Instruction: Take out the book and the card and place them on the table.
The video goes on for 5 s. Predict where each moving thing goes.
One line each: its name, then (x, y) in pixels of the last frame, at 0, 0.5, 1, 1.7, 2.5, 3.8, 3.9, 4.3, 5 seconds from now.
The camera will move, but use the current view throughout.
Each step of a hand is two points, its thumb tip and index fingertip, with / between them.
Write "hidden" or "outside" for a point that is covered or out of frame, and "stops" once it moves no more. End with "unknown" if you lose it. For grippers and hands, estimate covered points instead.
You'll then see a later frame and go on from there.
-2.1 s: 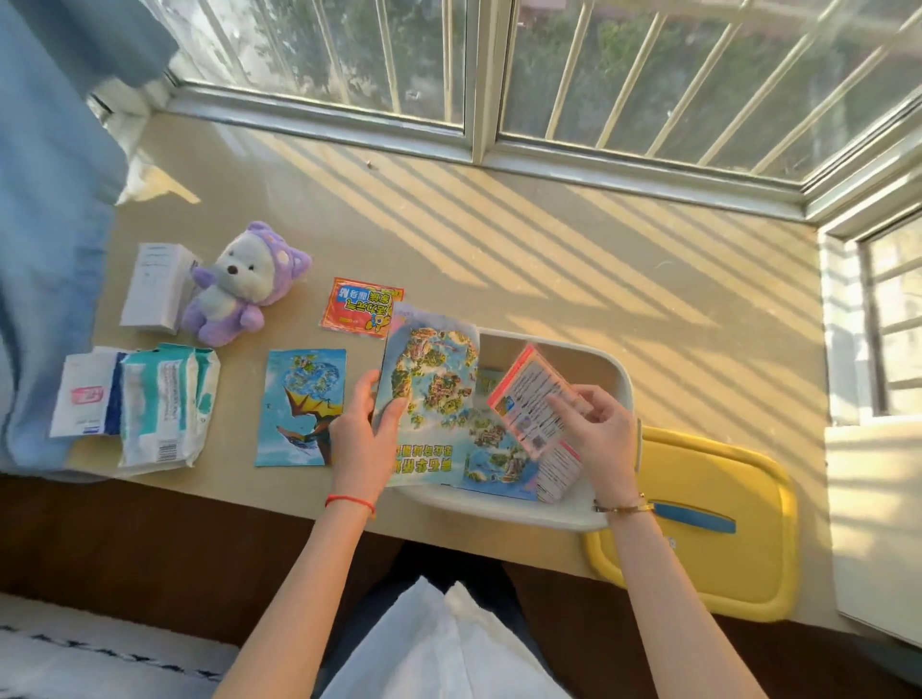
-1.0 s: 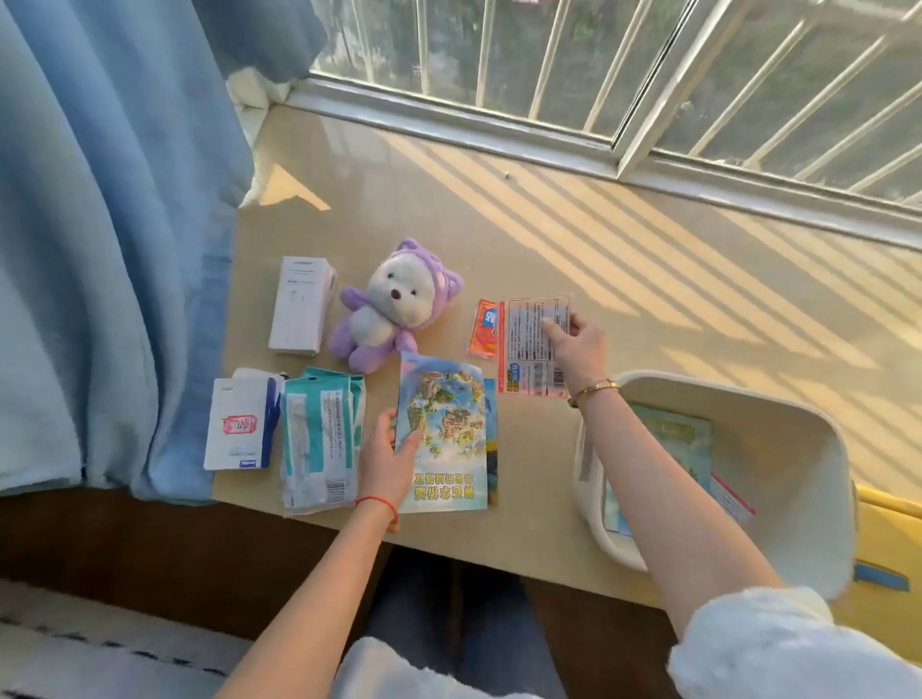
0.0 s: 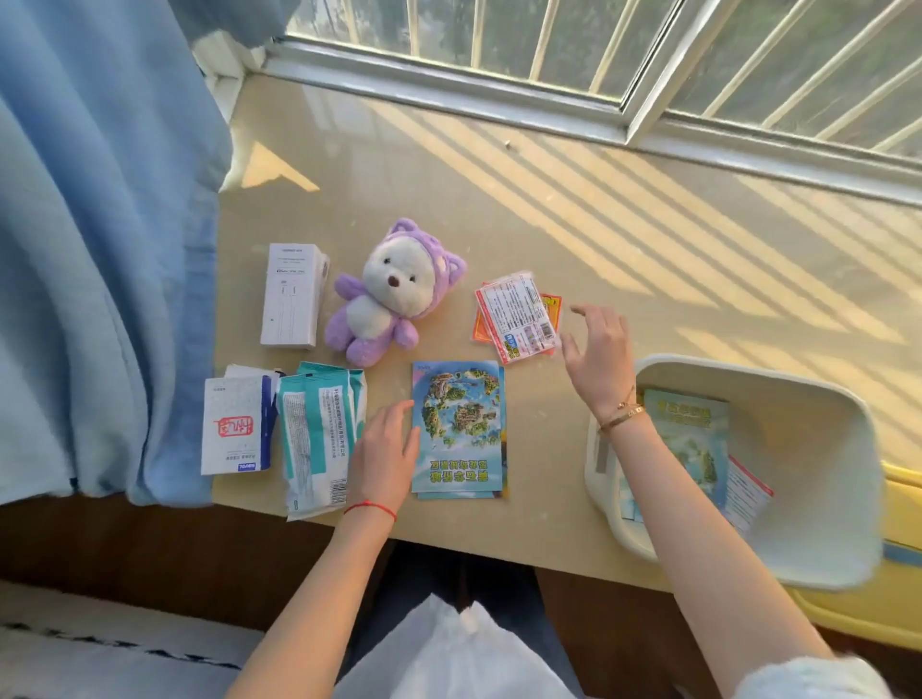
green-blue island-cover book: (689, 444) (689, 444) (689, 444) (689, 444) (678, 451) (442, 447) (434, 433) (459, 425) (470, 432)
red-and-white card packet: (745, 494) (745, 494) (745, 494) (745, 494) (725, 483) (573, 391) (556, 368) (516, 308) (511, 312)
left hand: (415, 428)/(410, 404) (456, 473)/(458, 438) (669, 517)/(664, 480) (685, 478)/(637, 435) (651, 460)/(647, 454) (411, 465)/(393, 430) (404, 450)/(392, 418) (430, 434)/(425, 416) (419, 446)/(414, 423)
right hand: (567, 334)/(574, 311) (724, 522)/(734, 495) (892, 562)/(898, 528) (759, 466)/(760, 444) (747, 476)/(751, 469) (600, 380)/(605, 373) (578, 354)/(585, 351) (527, 297)/(535, 298) (589, 376)/(597, 357)

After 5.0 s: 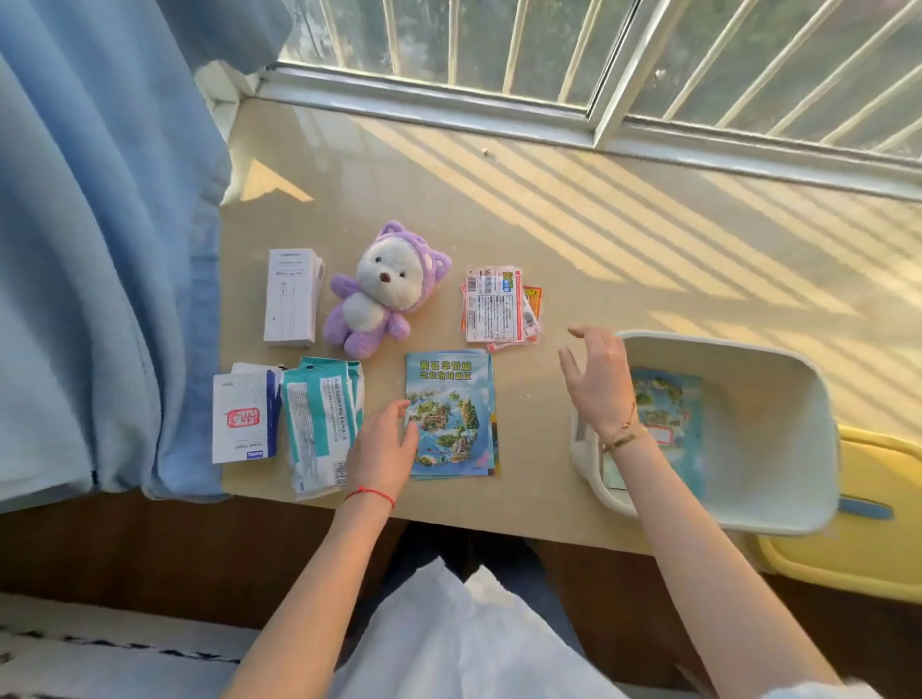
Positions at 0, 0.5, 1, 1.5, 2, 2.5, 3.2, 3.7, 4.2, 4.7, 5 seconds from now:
island-cover book with red label: (663, 425) (663, 425) (663, 425) (663, 425) (655, 424) (655, 420) (648, 458) (429, 426) (432, 402) (443, 412) (444, 416)
red-and-white card packet: hidden hidden hidden hidden (659, 439) (661, 422) (741, 428) (551, 364) (506, 302) (495, 303) (495, 305)
left hand: (414, 421)/(408, 401) (543, 446)/(540, 420) (662, 440)/(644, 412) (637, 440)/(605, 420) (621, 432)/(609, 418) (634, 426)/(622, 409) (620, 473)/(607, 450) (400, 435)/(391, 417) (410, 409)/(405, 395) (419, 423)/(404, 405) (400, 414)/(392, 391)
right hand: (564, 349)/(571, 333) (767, 477)/(774, 457) (775, 447)/(776, 427) (702, 416)/(699, 401) (668, 422)/(686, 404) (685, 416)/(694, 409) (782, 411)/(760, 413) (567, 340)/(563, 337) (510, 282)/(512, 287) (511, 289)/(534, 271) (544, 319)/(552, 301)

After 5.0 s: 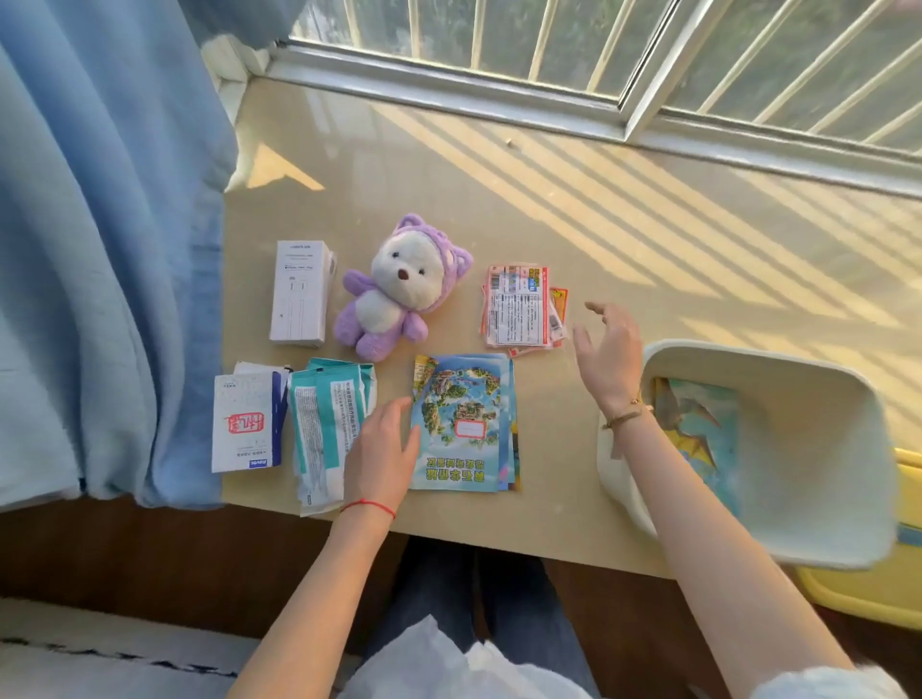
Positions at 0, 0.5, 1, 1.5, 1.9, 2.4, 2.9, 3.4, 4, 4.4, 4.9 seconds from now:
blue pterosaur-cover book: (699, 440) (699, 440) (699, 440) (699, 440) (700, 448) (732, 450) (789, 459) (787, 461) (743, 457) (542, 434) (477, 432)
red-and-white card packet: hidden hidden hidden hidden hidden (691, 447) (687, 449) (708, 435) (641, 455) (420, 398) (489, 303)
left hand: (418, 426)/(410, 400) (519, 463)/(522, 429) (699, 469)/(693, 439) (678, 437)/(663, 413) (664, 440)/(652, 416) (666, 446)/(657, 422) (680, 452)/(669, 414) (701, 436)/(694, 417) (634, 484)/(603, 460) (419, 425)/(379, 396) (476, 318)/(463, 296)
right hand: (578, 326)/(587, 306) (786, 506)/(799, 478) (803, 481)/(819, 453) (709, 445)/(746, 432) (711, 442)/(755, 436) (751, 442)/(759, 432) (805, 446)/(815, 434) (813, 447)/(814, 433) (786, 442)/(780, 422) (566, 415)/(568, 397) (491, 413)/(501, 403)

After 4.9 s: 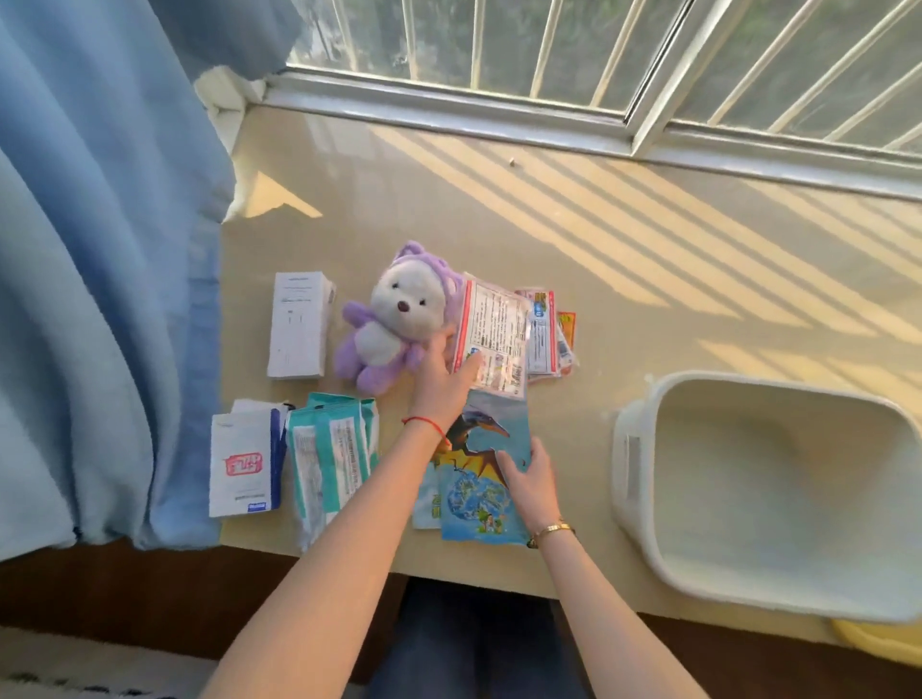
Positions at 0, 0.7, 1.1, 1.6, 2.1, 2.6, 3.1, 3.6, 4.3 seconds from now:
island-cover book with red label: (428, 504) (428, 504) (428, 504) (428, 504) (428, 504) (428, 504) (428, 504) (431, 417) (434, 416)
red-and-white card packet: (493, 337) (521, 339) (521, 339) (521, 339) (521, 339) (521, 339) (520, 337) (521, 337) (563, 341)
left hand: (480, 356)/(466, 332) (485, 358)/(479, 328) (423, 435)/(420, 398) (381, 614)/(365, 561) (393, 522)/(376, 482) (458, 451)/(406, 413) (468, 457)/(412, 431) (470, 455)/(419, 443) (463, 450)/(436, 438)
right hand: (498, 451)/(508, 439) (540, 443)/(551, 421) (580, 458)/(586, 423) (638, 550)/(643, 505) (580, 444)/(592, 410) (528, 335)/(571, 309) (520, 340)/(556, 312) (520, 342)/(556, 311) (560, 346)/(576, 331)

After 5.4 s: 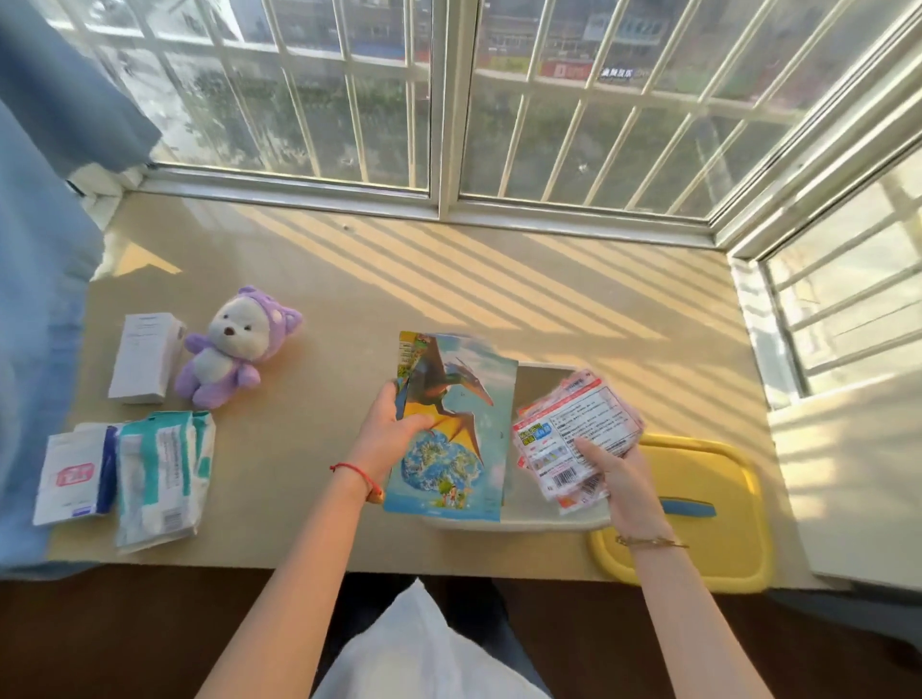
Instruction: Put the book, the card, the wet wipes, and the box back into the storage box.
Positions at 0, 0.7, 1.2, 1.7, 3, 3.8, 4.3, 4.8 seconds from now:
island-cover book with red label: (408, 357) (425, 416) (426, 415) hidden hidden hidden hidden hidden
blue pterosaur-cover book: (451, 429) (468, 455) stops
red-and-white card packet: (575, 438) (532, 446) stops
teal wet wipes pack with barcode: (157, 480) (157, 480) (157, 480) (157, 480) (157, 480) (190, 469) (240, 457) (231, 454)
teal wet wipes pack with white lid: (203, 454) (203, 454) (203, 454) (203, 454) (203, 454) (203, 454) (184, 468) (184, 469)
left hand: (434, 417)/(423, 393) (447, 442)/(437, 431) (452, 444)/(426, 411) (413, 497)/(415, 463) outside (118, 485)/(114, 463) (166, 471)/(122, 441) (173, 473)/(140, 447)
right hand: (570, 443)/(582, 417) (532, 449)/(537, 434) (539, 457)/(571, 439) (583, 457)/(586, 428) (136, 492)/(177, 453) (172, 482)/(214, 460) (227, 466)/(265, 450) (219, 462)/(258, 443)

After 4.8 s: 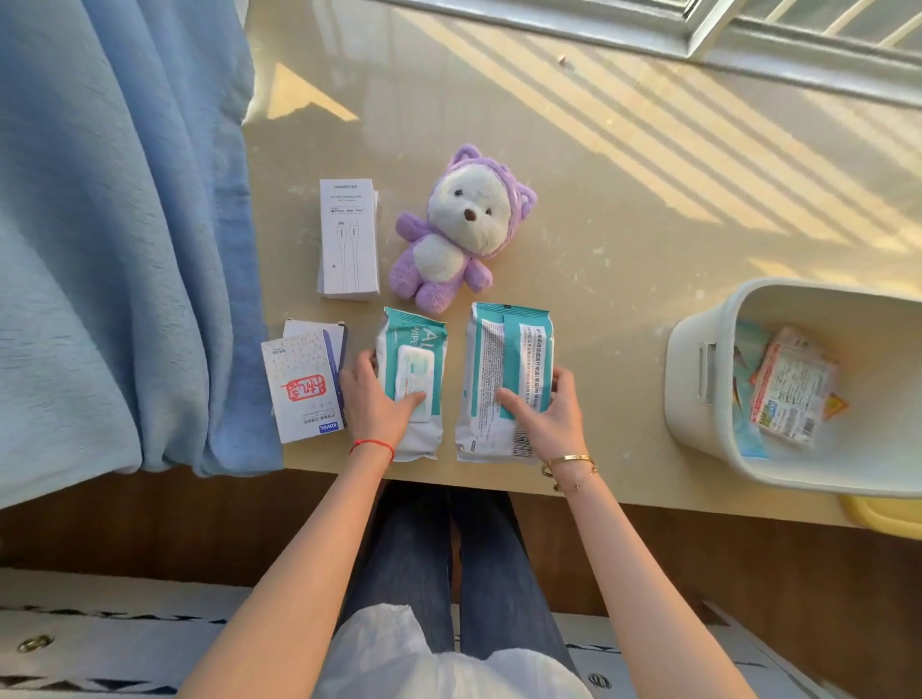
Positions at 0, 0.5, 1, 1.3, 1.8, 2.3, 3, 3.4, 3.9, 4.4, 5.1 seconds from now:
teal wet wipes pack with barcode: (507, 382) (684, 415) outside (860, 390) (792, 386) stops
teal wet wipes pack with white lid: (412, 382) (515, 380) (799, 384) (790, 380) (728, 384) (755, 374) stops
white-and-blue box with red stamp: (304, 386) (304, 386) (304, 386) (304, 386) (304, 386) (304, 386) (304, 386) (304, 386) (304, 386) (364, 364) (457, 374)
white-and-blue box: (320, 333) (320, 333) (320, 333) (320, 333) (320, 333) (320, 333) (320, 333) (320, 333) (320, 333) (311, 364) (340, 361)
left hand: (424, 392)/(379, 358) (550, 399)/(507, 355) (860, 406)/(820, 376) (831, 387)/(802, 364) (744, 389)/(708, 365) (816, 400)/(800, 368) (532, 527)/(510, 487) (231, 479)/(211, 440) (244, 399)/(231, 371) (306, 381)/(271, 355) (337, 379)/(299, 345)
right hand: (501, 391)/(534, 370) (685, 431)/(724, 406) outside (869, 392)/(891, 376) (797, 391)/(832, 366) (918, 407)/(918, 375) (787, 414)/(786, 372) (486, 417)/(497, 376) (310, 391)/(348, 354) (358, 374)/(388, 346) (459, 385)/(492, 361)

